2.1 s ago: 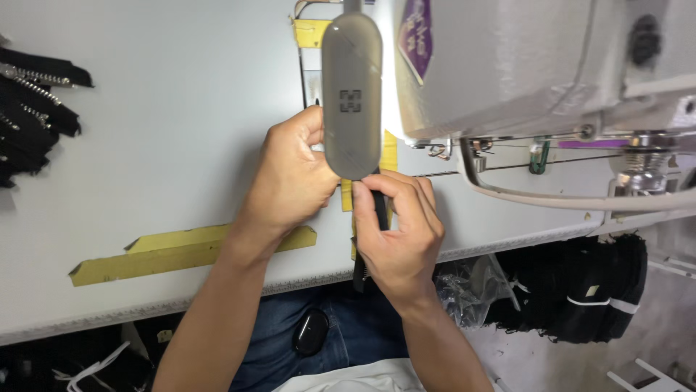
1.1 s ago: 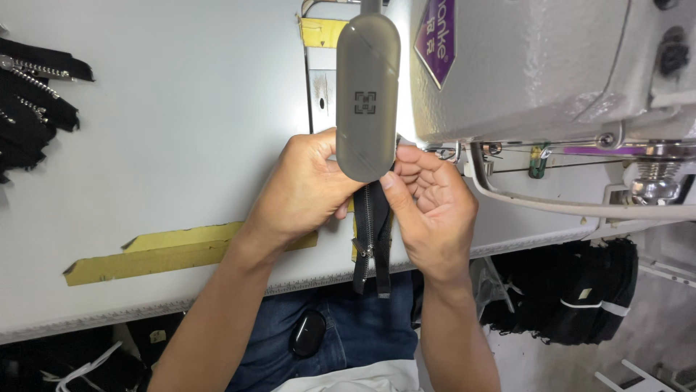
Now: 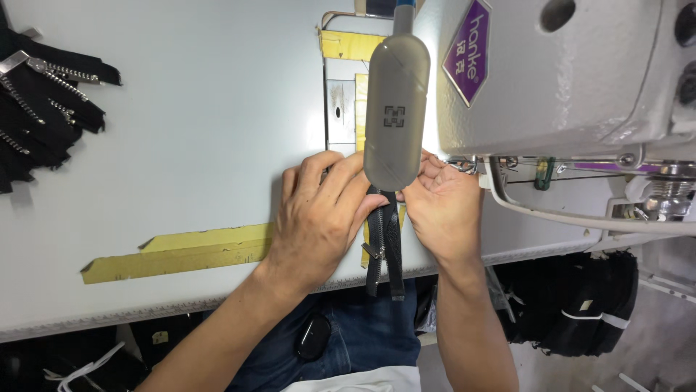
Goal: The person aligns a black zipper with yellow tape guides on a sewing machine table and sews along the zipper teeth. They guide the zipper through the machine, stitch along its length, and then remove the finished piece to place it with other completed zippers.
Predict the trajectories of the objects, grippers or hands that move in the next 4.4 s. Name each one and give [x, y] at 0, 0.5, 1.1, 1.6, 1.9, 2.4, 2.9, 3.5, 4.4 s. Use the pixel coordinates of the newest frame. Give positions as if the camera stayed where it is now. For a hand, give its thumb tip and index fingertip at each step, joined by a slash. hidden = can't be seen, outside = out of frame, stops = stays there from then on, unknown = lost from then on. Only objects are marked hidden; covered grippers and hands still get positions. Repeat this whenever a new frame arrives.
black zipper with silver teeth: [384, 212] [380, 214] [376, 211] [380, 211] [378, 207] [378, 205] [376, 203] [378, 203] [373, 198]
left hand: [386, 198]/[362, 190] [383, 198]/[368, 180] [345, 171]/[351, 176] [377, 185]/[365, 179] [369, 169]/[355, 166] [371, 169]/[354, 152] [370, 165]/[357, 148] [378, 173]/[360, 171] [368, 156]/[361, 156]

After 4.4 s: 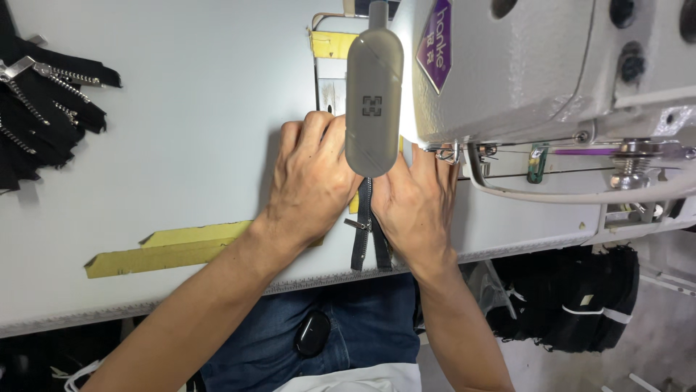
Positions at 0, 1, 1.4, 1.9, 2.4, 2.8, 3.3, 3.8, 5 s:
black zipper with silver teeth: [367, 191] [365, 188] [372, 189] [373, 191] [377, 186] [378, 188] [377, 187] [381, 176] [380, 186]
left hand: [361, 151]/[354, 150] [364, 151]/[357, 144] [360, 155]/[359, 138] [364, 220]/[369, 203] [372, 231]/[371, 214] [374, 235]/[372, 218] [373, 233]/[371, 217] [372, 216]/[380, 194] [377, 192]/[375, 162]
right hand: [386, 156]/[381, 141] [385, 157]/[379, 142] [397, 183]/[399, 160] [370, 250]/[386, 225] [388, 258]/[384, 250] [398, 271]/[382, 257] stops

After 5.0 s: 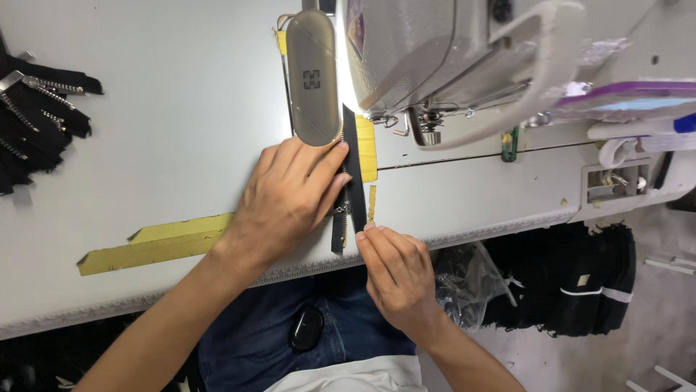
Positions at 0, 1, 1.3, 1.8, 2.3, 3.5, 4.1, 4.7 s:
left hand: [346, 175]/[343, 146] [351, 145]/[344, 127] [351, 147]/[354, 112] [353, 145]/[357, 116] [352, 142]/[335, 142] [334, 140]/[325, 136] [335, 140]/[326, 133] [333, 137]/[324, 130]
right hand: [377, 252]/[359, 235] [380, 257]/[358, 239] [376, 259]/[356, 241] [367, 256]/[358, 240] [367, 256]/[358, 238] [356, 146]/[355, 140] [354, 144]/[350, 137] [357, 144]/[351, 135]

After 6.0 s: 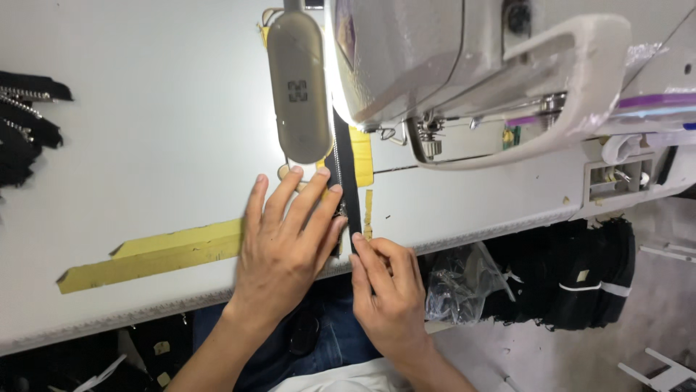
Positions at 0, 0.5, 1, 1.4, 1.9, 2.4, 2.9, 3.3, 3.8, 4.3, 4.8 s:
left hand: [343, 215]/[337, 191] [346, 218]/[339, 193] [345, 187]/[353, 161] [347, 181]/[348, 157] [336, 160]/[332, 155] [338, 157]/[336, 149] [320, 142]/[314, 146] [328, 140]/[323, 142] [327, 135]/[318, 140] [320, 138]/[319, 139] [317, 145]/[319, 146]
right hand: [354, 255]/[357, 235] [354, 272]/[353, 249] [362, 271]/[357, 251] [360, 172]/[355, 148] [361, 172]/[351, 155] [363, 171]/[350, 158] [366, 167]/[350, 156] [366, 163]/[351, 155] [366, 163]/[352, 151] [357, 162]/[344, 139] [359, 159]/[346, 136]

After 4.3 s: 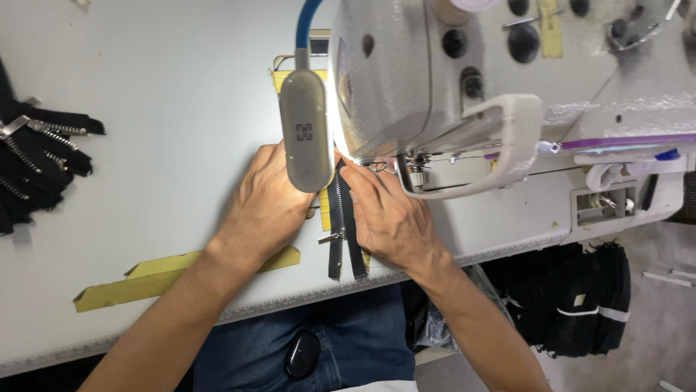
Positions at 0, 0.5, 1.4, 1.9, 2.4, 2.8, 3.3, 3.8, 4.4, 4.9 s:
left hand: [317, 169]/[316, 169] [315, 174]/[316, 175] [338, 214]/[337, 187] [338, 207]/[337, 181] [340, 187]/[343, 169] [336, 181]/[335, 172] [315, 172]/[312, 176] [310, 167]/[309, 173] [313, 165]/[315, 176] [314, 161]/[313, 167]
right hand: [350, 191]/[339, 169] [352, 188]/[341, 167] [352, 226]/[347, 206] [348, 243]/[348, 222] [365, 181]/[346, 160] [358, 198]/[343, 182] [358, 201]/[339, 181] stops

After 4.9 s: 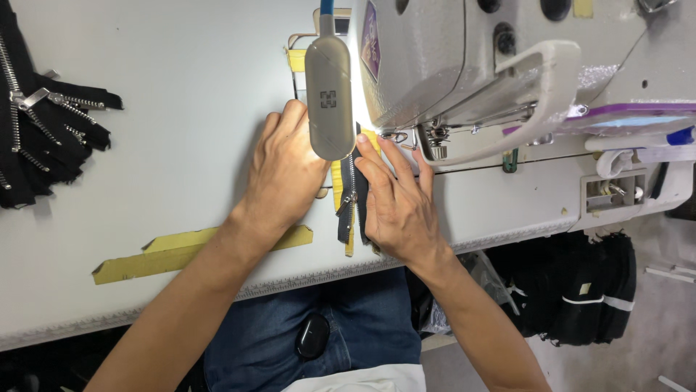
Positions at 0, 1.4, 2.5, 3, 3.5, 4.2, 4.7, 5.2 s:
left hand: [330, 139]/[328, 146] [336, 152]/[355, 135] [337, 154]/[351, 134] [326, 143]/[324, 154] [337, 150]/[325, 159] [337, 150]/[331, 156] [332, 156]/[357, 136] [347, 155]/[351, 136]
right hand: [377, 183]/[357, 162] [392, 190]/[366, 171] [383, 189]/[365, 170] [350, 168]/[355, 166] [357, 165]/[363, 176] [349, 181]/[350, 169] [358, 186]/[360, 167] [371, 190]/[358, 164]

